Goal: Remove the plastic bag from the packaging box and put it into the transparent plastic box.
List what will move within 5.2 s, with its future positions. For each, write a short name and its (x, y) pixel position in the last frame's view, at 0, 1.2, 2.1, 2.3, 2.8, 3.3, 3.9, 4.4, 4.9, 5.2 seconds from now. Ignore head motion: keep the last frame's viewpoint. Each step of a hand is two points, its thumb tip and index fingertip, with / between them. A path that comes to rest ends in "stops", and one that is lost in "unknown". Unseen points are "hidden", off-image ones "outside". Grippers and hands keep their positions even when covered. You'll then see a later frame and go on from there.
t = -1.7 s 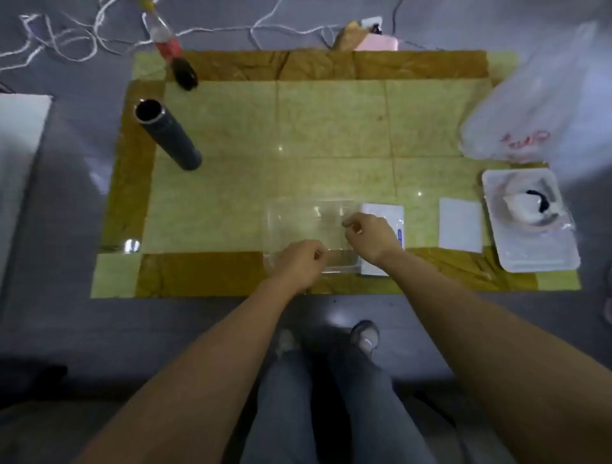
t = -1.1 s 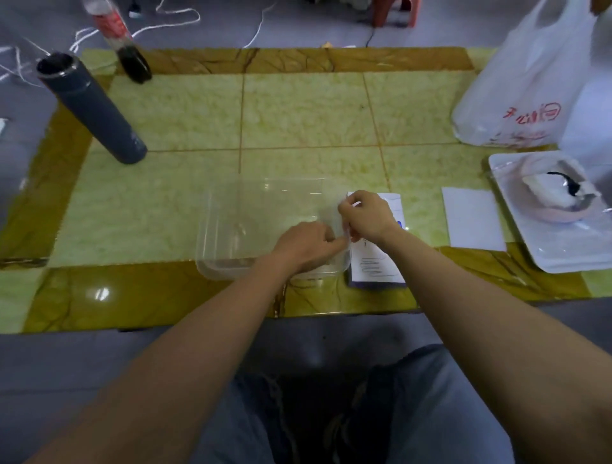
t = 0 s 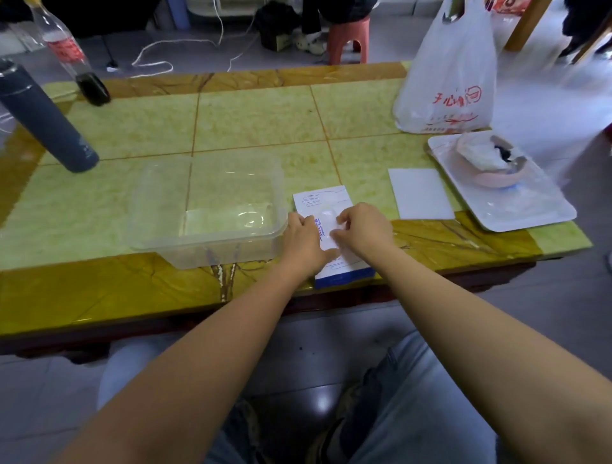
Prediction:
clear plastic glove: hidden (336, 220) (334, 208) (337, 212) (351, 187) (263, 212) (211, 215) (200, 206) (195, 195) (194, 196)
left hand: (339, 247)/(314, 227) (342, 253)/(314, 230) (341, 252)/(310, 222) (341, 252)/(310, 222) (318, 228)/(322, 229) (241, 192)/(242, 193) (196, 184)/(205, 184) (179, 166)/(189, 185) (196, 178)/(187, 197) (187, 205)/(189, 212)
right hand: (335, 228)/(339, 220) (331, 228)/(348, 230) (337, 208)/(349, 220) (343, 200)/(344, 210) (360, 190)/(355, 172) (278, 207)/(271, 180) (222, 180)/(226, 202) (224, 186)/(236, 164) (232, 181)/(238, 158) (225, 158)/(222, 137)

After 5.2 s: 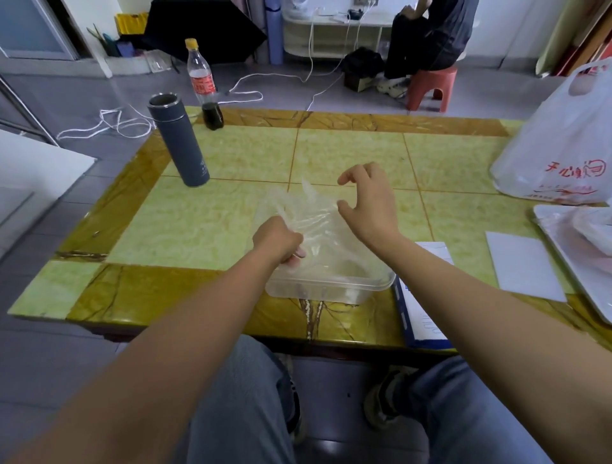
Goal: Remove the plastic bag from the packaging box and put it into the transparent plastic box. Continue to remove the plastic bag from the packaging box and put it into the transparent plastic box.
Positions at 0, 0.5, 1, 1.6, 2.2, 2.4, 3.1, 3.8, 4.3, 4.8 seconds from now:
clear plastic glove: (316, 237) (314, 254) (317, 255) (328, 259) stops
clear plastic glove: hidden hidden hidden hidden hidden (435, 279) (447, 276) (469, 259) (512, 245) (464, 300)
left hand: (294, 239)/(296, 247) (307, 256)/(287, 253) (309, 258)/(303, 247) (311, 228)/(306, 237) (425, 308)/(406, 282) (426, 305)/(404, 279) (443, 311)/(405, 256) (444, 312)/(407, 258) (441, 312)/(407, 254) (464, 240)/(439, 256)
right hand: (341, 203)/(343, 184) (333, 269)/(334, 265) (327, 270)/(330, 274) (343, 212)/(338, 213) (426, 285)/(428, 280) (433, 276)/(434, 283) (448, 269)/(448, 272) (453, 266)/(472, 279) (516, 222)/(506, 229) (444, 274)/(460, 255)

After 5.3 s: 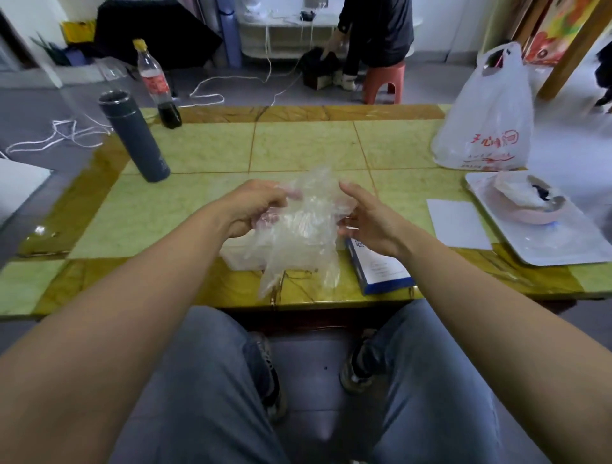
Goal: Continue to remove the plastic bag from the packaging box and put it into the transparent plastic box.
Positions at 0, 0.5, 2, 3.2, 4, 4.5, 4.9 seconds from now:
clear plastic glove: (298, 228) (272, 216) (278, 241) (284, 238) stops
clear plastic glove: hidden hidden hidden hidden (383, 234) (393, 221) (428, 199)
left hand: (282, 207)/(300, 203) (255, 198)/(250, 203) (280, 245)/(270, 238) (391, 239)/(377, 225) (381, 258)/(361, 241) stops
right hand: (335, 190)/(330, 200) (324, 190)/(309, 187) (294, 245)/(289, 245) (389, 246)/(385, 240) (386, 240)/(396, 245) (397, 218)/(402, 230) (433, 190)/(431, 206)

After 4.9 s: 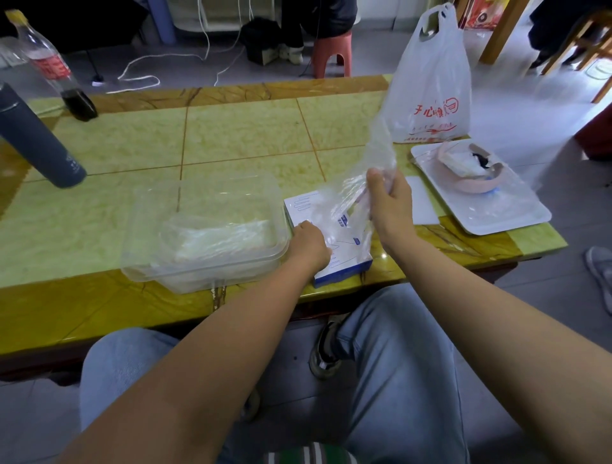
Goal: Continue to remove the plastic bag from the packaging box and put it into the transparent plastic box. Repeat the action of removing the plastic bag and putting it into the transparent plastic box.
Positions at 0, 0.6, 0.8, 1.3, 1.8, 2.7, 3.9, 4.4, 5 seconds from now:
clear plastic glove: (363, 182) (350, 216) (296, 201) (218, 206) (218, 230) (222, 245) (211, 234) stops
left hand: (329, 243)/(306, 226) (339, 199)/(336, 205) (271, 185)/(278, 193) (163, 184)/(173, 191) (182, 189)/(185, 195) (217, 228)/(215, 234) (337, 247)/(313, 221) (339, 251)/(311, 226) (336, 254)/(309, 222)
right hand: (370, 171)/(371, 187) (334, 211)/(354, 193) (305, 196)/(332, 172) (252, 193)/(252, 198) (254, 169)/(257, 146) (241, 238)/(243, 235) (335, 235)/(333, 229) (324, 229)/(334, 228) (331, 218)/(335, 216)

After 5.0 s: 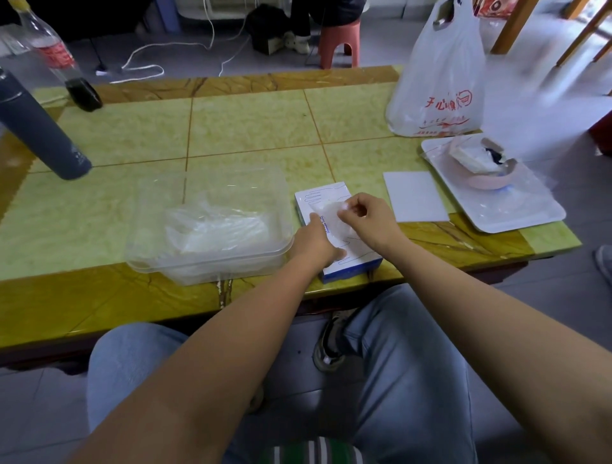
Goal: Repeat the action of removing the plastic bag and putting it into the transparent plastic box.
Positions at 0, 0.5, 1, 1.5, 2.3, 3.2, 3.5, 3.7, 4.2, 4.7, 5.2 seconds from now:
clear plastic glove: (335, 216) (353, 176) (368, 202) (250, 198) (224, 220) (230, 234) (223, 233) stops
clear plastic glove: hidden hidden hidden hidden (337, 205) (337, 205) (337, 205) (337, 205) (337, 205) (338, 210) (345, 220)
left hand: (344, 251)/(316, 218) (345, 252)/(316, 216) (340, 199)/(349, 210) (233, 178)/(231, 184) (197, 180)/(199, 184) (226, 244)/(220, 234) (212, 258)/(198, 221) (212, 232)/(199, 213) (344, 226)/(323, 198) (354, 243)/(317, 222) (368, 242)/(329, 214)
right hand: (339, 214)/(343, 213) (368, 176)/(370, 189) (366, 195)/(369, 193) (278, 160)/(288, 170) (253, 160)/(247, 146) (245, 243)/(250, 232) (246, 243)/(249, 238) (233, 220)/(244, 204) (382, 190)/(369, 199) (348, 223)/(349, 230) (350, 218)/(355, 225)

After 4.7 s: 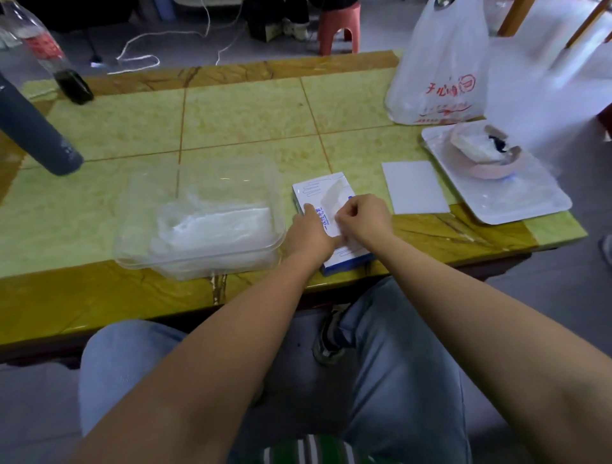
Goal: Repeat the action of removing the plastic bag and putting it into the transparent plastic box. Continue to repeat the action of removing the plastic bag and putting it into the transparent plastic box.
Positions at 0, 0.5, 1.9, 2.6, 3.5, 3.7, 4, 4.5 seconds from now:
clear plastic glove: (333, 203) (340, 213) (353, 206) (369, 201) (395, 225) (395, 213) (353, 213) (226, 220)
left hand: (350, 236)/(313, 216) (365, 235)/(325, 207) (361, 241)/(315, 202) (360, 240)/(313, 199) (352, 231)/(321, 208) (357, 209)/(368, 205) (360, 182)/(352, 197) (222, 181)/(233, 195)
right hand: (344, 216)/(345, 223) (346, 211)/(351, 218) (368, 183)/(378, 205) (380, 198)/(392, 210) (417, 209)/(408, 216) (424, 191)/(403, 200) (359, 195)/(364, 187) (278, 170)/(270, 192)

